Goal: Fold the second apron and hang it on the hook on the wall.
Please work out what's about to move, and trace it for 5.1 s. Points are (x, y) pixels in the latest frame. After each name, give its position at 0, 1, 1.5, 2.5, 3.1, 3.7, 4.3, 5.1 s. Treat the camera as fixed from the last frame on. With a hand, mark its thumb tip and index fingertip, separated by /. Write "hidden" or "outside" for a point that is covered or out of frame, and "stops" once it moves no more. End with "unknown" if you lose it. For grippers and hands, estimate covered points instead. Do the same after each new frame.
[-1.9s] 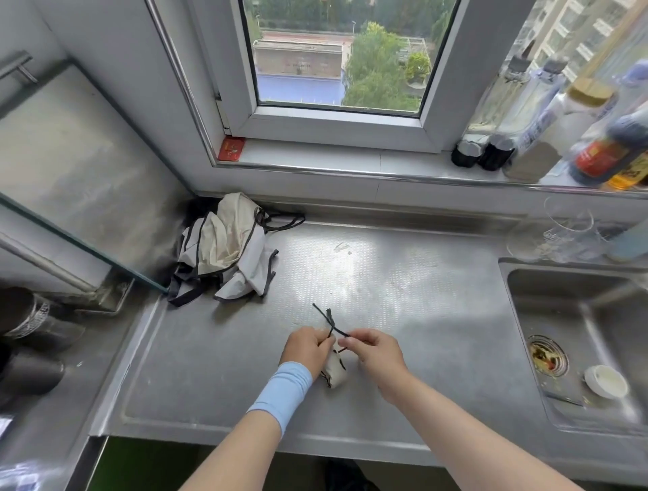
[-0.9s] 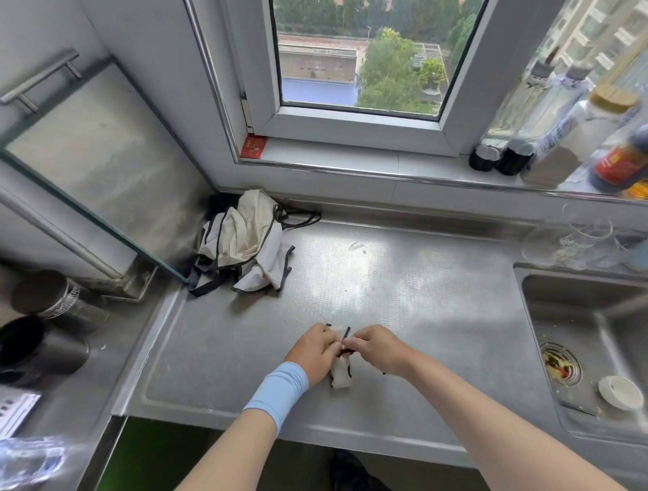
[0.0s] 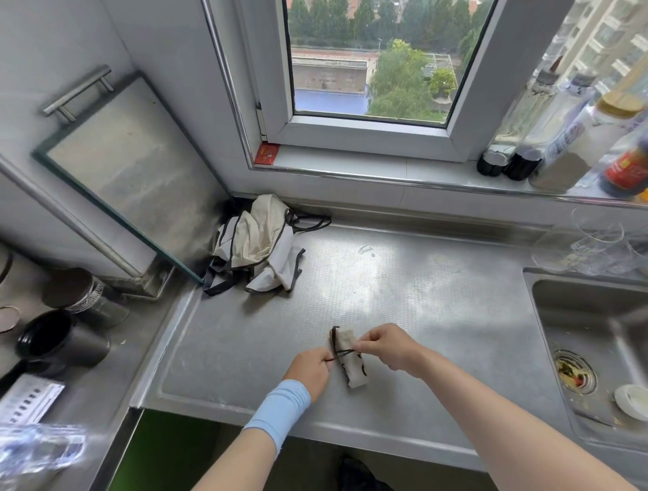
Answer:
rolled beige apron tied with black strings: (348, 357) (351, 359) (350, 356) (359, 361) (365, 366) (369, 363) (367, 365) (377, 365)
left hand: (324, 365)/(332, 371) (334, 355)/(322, 372) (332, 353)/(326, 371) (357, 334)/(357, 344) (362, 348)/(360, 359) (371, 339)/(366, 354) (372, 350)/(373, 352) (371, 361)/(383, 361)
right hand: (354, 347)/(361, 354) (361, 350)/(366, 357) (364, 348)/(365, 344) (366, 337)/(369, 335) (363, 339)/(364, 340) (386, 349)/(381, 357) (382, 362)/(387, 368) (373, 368)/(371, 360)

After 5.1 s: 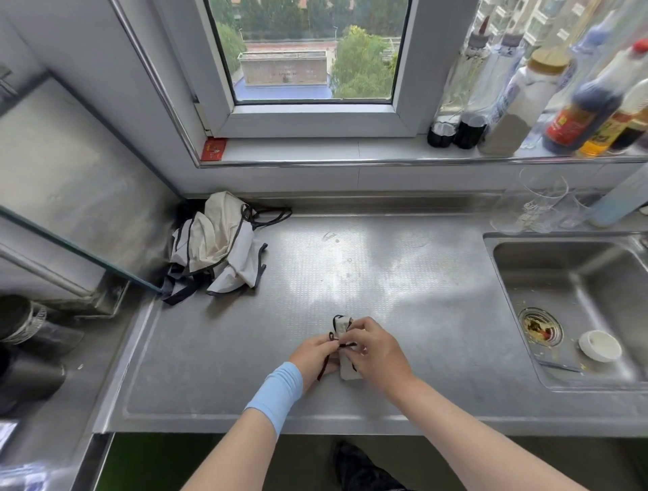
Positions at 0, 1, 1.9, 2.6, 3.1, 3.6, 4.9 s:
rolled beige apron tied with black strings: (346, 348) (352, 346) (351, 348) (333, 361) (277, 268) (174, 101) outside
left hand: (340, 346)/(352, 344) (336, 335)/(341, 344) (331, 327)/(332, 338) (321, 376)/(323, 347) (269, 284)/(278, 254) (130, 58)/(145, 33) unknown
right hand: (343, 352)/(340, 344) (353, 329)/(370, 348) (369, 333)/(373, 332) (338, 365)/(345, 350) (271, 248)/(274, 257) (132, 12)/(145, 38) unknown

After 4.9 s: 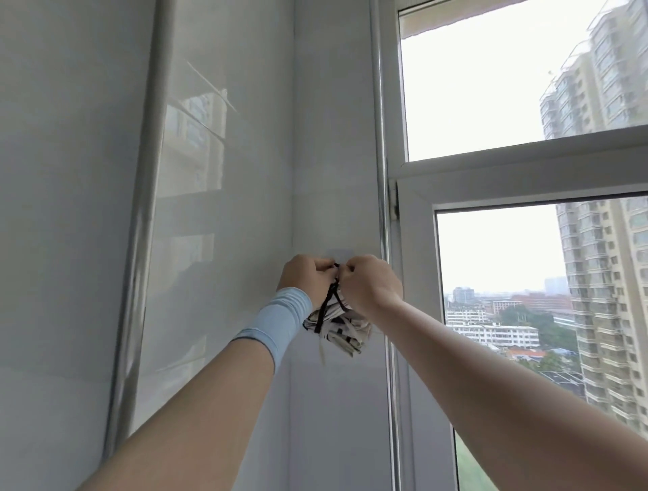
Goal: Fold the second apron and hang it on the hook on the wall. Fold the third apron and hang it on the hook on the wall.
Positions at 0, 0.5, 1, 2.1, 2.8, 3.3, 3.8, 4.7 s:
left hand: (335, 268)/(335, 261) (334, 295)/(342, 280) (317, 310)/(325, 291) (313, 314)/(323, 296) (352, 372)/(348, 372) outside outside outside
right hand: (347, 267)/(345, 282) (347, 288)/(347, 297) (333, 338)/(357, 279) (349, 315)/(337, 288) (372, 389)/(354, 378) outside outside outside

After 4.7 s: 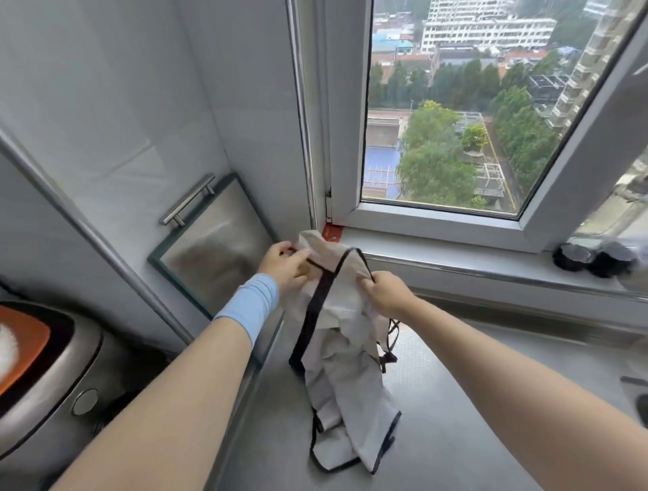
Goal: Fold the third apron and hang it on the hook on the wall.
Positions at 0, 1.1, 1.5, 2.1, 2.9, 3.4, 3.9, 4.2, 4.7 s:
beige and grey apron with black trim and WINNIN print: (342, 349) (434, 396) (456, 405) outside outside outside outside outside outside
left hand: (310, 252)/(301, 247) (411, 306)/(433, 262) (383, 276)/(399, 273) (392, 341)/(394, 328) (266, 357)/(302, 375) (369, 442)/(387, 356) (482, 385)/(520, 450) (616, 373)/(597, 371) (502, 396)/(514, 370)
right hand: (360, 274)/(371, 296) (411, 298)/(409, 302) (448, 320)/(447, 311) (400, 350)/(408, 380) (539, 372)/(533, 347) (542, 393)/(487, 397) outside outside/(608, 308) (620, 489)/(595, 325)

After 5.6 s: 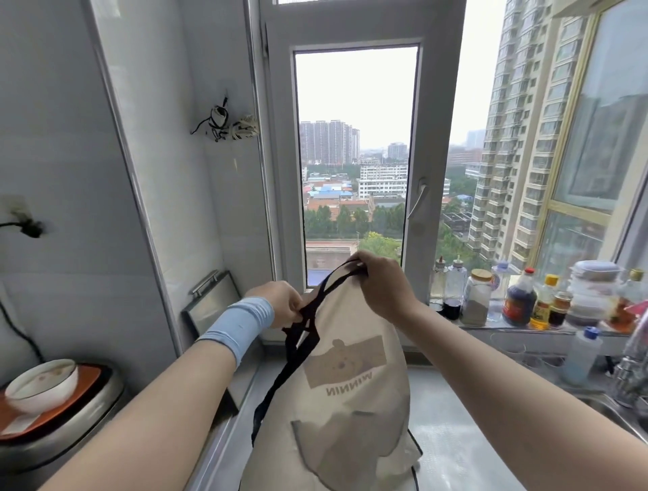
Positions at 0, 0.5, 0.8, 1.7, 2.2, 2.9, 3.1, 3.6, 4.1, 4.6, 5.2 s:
beige and grey apron with black trim and WINNIN print: (339, 400) (331, 428) (397, 438) (375, 380) (379, 426) (377, 421) (376, 421) (381, 407) (381, 434) (381, 446) (384, 454)
left hand: (303, 316)/(297, 318) (304, 310)/(303, 308) (293, 329)/(286, 328) (346, 324)/(340, 301) (329, 387)/(333, 382) (353, 373)/(355, 368) (353, 368)/(356, 361) (366, 366)/(367, 366) (363, 393)/(368, 395) (359, 382)/(350, 366) (351, 398)/(355, 402)
right hand: (362, 270)/(350, 264) (396, 352)/(400, 353) (413, 326)/(434, 341) (396, 321)/(402, 313) (365, 406)/(368, 390) (375, 371)/(368, 370) (374, 370)/(370, 366) (376, 352)/(371, 350) (397, 400)/(401, 401) (403, 430)/(400, 443) (416, 374)/(429, 382)

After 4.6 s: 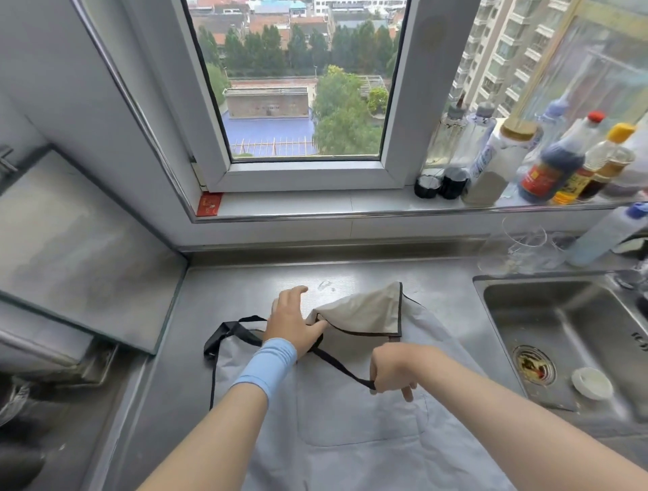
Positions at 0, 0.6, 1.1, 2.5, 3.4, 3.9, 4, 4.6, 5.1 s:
beige and grey apron with black trim and WINNIN print: (354, 405) (357, 400) (354, 398) (342, 389) (317, 404) (334, 400) (336, 396) (352, 372) (358, 366)
left hand: (322, 319)/(308, 294) (311, 332)/(317, 334) (312, 335)/(279, 332) (269, 329)/(273, 329) (245, 392)/(242, 408) (327, 334)/(319, 347) (328, 338)/(325, 344) (345, 304)/(350, 291) (349, 290)/(353, 283)
right hand: (386, 384)/(380, 394) (402, 288)/(417, 294) (385, 293)/(391, 301) (313, 309)/(305, 313) (277, 366)/(287, 364) (344, 307)/(319, 301) (345, 308)/(317, 296) (363, 273)/(374, 278) (417, 328)/(416, 334)

